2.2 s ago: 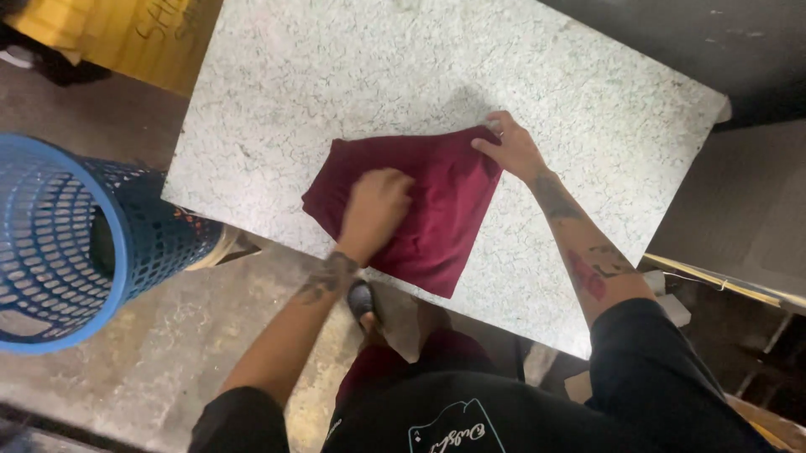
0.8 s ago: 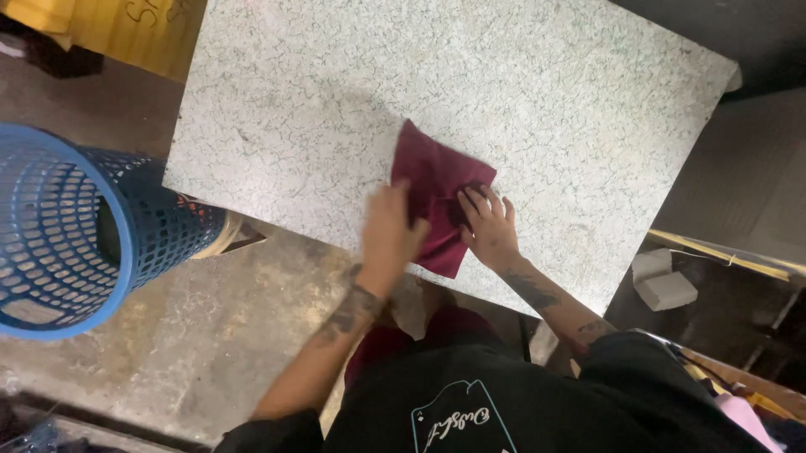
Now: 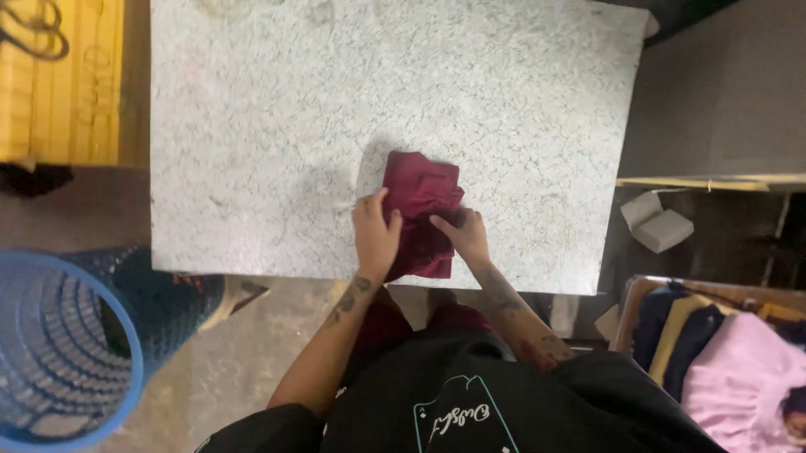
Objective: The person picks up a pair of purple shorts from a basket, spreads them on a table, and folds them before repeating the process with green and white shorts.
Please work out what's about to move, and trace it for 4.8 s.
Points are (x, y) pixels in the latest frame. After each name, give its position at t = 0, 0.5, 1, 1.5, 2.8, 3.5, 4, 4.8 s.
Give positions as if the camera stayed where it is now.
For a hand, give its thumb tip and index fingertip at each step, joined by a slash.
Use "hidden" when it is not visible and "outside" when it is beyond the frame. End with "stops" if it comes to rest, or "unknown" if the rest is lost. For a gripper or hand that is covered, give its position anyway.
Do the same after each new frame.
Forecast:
maroon shorts: (422, 211) (437, 211) (550, 292) (680, 352) (701, 323) (762, 318) stops
dark green shorts: (113, 330) (113, 330) (113, 330) (113, 330) (113, 330) (113, 330) (113, 330) (143, 281)
left hand: (402, 213)/(388, 190) (420, 222)/(426, 199) (578, 326)/(588, 294) (728, 421)/(735, 387) (721, 375)/(799, 356) (427, 452)/(413, 417) outside (180, 290)/(177, 281)
right hand: (432, 219)/(450, 217) (456, 225)/(463, 205) (616, 358)/(618, 322) (804, 447)/outside (740, 412)/(797, 414) (492, 412)/(517, 375) (197, 426)/(179, 391) (97, 298)/(96, 287)

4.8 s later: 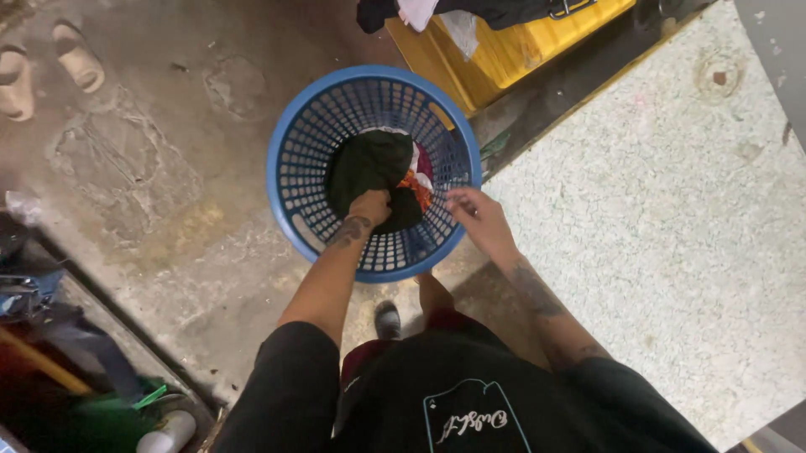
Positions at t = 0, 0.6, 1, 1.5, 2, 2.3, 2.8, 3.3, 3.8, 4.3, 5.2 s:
dark green shorts: (370, 174) (369, 167) (371, 199) outside outside outside outside outside outside outside (697, 342)
left hand: (389, 210)/(389, 199) (400, 209)/(400, 202) (347, 208)/(365, 189) outside outside (747, 418)/(767, 428) outside outside outside outside outside
right hand: (449, 206)/(448, 194) (447, 195)/(446, 185) (435, 211)/(434, 181) (485, 361)/(495, 335) (726, 400)/(715, 370) outside outside outside outside outside (746, 342)/(752, 349)

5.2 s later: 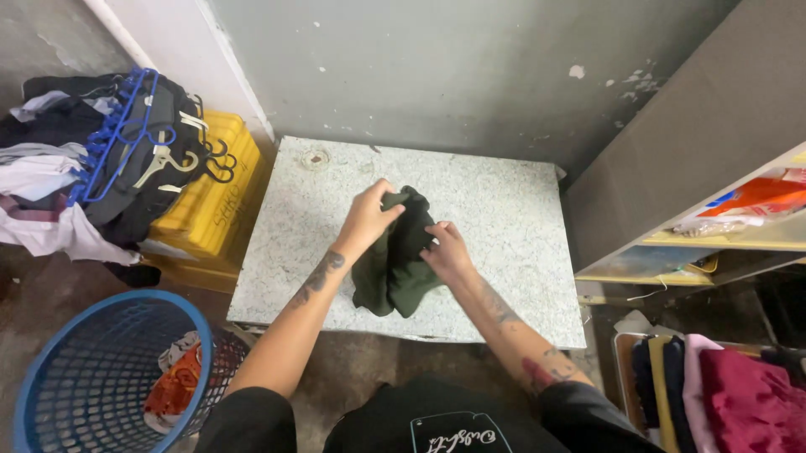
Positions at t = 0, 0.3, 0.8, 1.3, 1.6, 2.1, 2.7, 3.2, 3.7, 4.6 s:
dark green shorts: (397, 255) (397, 276) (404, 268) (412, 257) (442, 247) (408, 261) (362, 230) (352, 220) (341, 246) (404, 255)
left hand: (400, 206)/(386, 195) (413, 250)/(417, 217) (396, 215)/(404, 197) (370, 212)/(370, 191) (377, 212)/(387, 182) (428, 215)/(404, 194) (368, 173)/(339, 159) (310, 169)/(275, 160) (276, 188)/(246, 182) (325, 227)/(315, 235)
right hand: (428, 230)/(436, 229) (435, 228)/(427, 228) (445, 235)/(443, 213) (448, 229)/(455, 208) (436, 206)/(454, 193) (438, 208)/(445, 184) (429, 257)/(404, 268) (459, 234)/(432, 227) (442, 247)/(422, 251) (504, 212)/(501, 218)

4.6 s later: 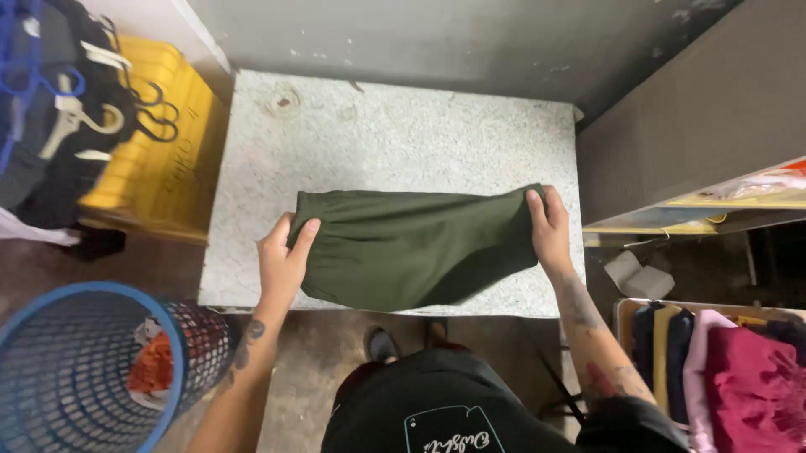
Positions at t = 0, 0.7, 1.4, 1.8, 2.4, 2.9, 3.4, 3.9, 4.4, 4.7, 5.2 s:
dark green shorts: (413, 248) (415, 203) (400, 199) (397, 208) (402, 209) (440, 205) (443, 203) (439, 209) (440, 215) (448, 220) (436, 274)
left hand: (318, 221)/(306, 227) (413, 213)/(410, 200) (419, 234)/(420, 224) (339, 233)/(309, 207) (345, 233)/(329, 227) (470, 234)/(461, 215) (471, 248)/(462, 224) (431, 254)/(423, 253) (424, 226)/(397, 219) (439, 232)/(442, 235) (420, 277)/(426, 270)
right hand: (532, 193)/(526, 199) (458, 189)/(463, 169) (452, 242)/(440, 219) (448, 251)/(440, 223) (450, 257)/(444, 230) (458, 272)/(453, 245) (489, 223)/(486, 222) (459, 227)/(476, 211) (458, 244)/(468, 248) (466, 243)/(463, 248) (471, 276)/(451, 270)

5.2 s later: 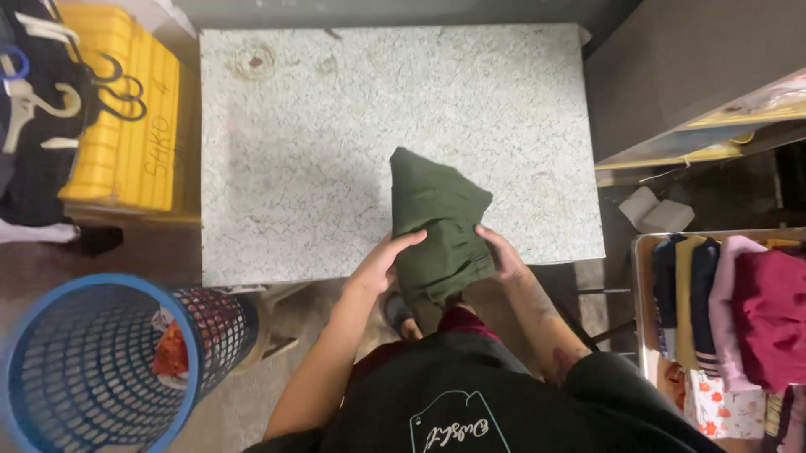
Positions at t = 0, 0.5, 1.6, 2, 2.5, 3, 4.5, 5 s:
dark green shorts: (438, 229) (596, 327) outside outside outside outside hidden hidden
left hand: (422, 234)/(429, 226) (528, 295)/(521, 258) (713, 315)/(706, 289) (721, 314)/(715, 295) (725, 310)/(715, 285) (634, 323)/(623, 287) (118, 401)/(114, 392) (223, 330)/(222, 327)
right hand: (478, 226)/(456, 222) (598, 309)/(596, 274) (789, 312)/outside (768, 308)/(804, 277) (785, 305)/outside (744, 306)/(740, 282) (173, 347)/(167, 332) (183, 340)/(183, 326)

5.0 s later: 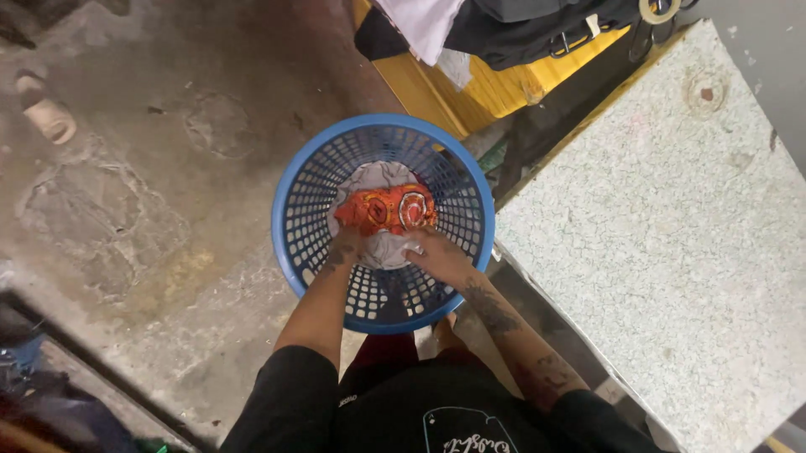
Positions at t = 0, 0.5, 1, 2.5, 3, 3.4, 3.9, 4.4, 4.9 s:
pale pinkish-white shorts: (383, 244) (385, 249) (407, 258) outside outside (682, 308) (703, 316) (749, 334) (713, 340)
left hand: (362, 224)/(359, 217) (368, 247)/(363, 250) (416, 248)/(403, 247) (654, 222)/(635, 228) (659, 220)/(643, 224) (522, 266)/(508, 265) (605, 238)/(627, 225) (642, 246)/(647, 240) (571, 305)/(577, 299)
right hand: (405, 254)/(404, 235) (408, 255)/(406, 237) (415, 272)/(418, 227) outside outside (657, 358)/(659, 351) (682, 304)/(695, 286) (713, 309)/(717, 303) (650, 366)/(655, 359)

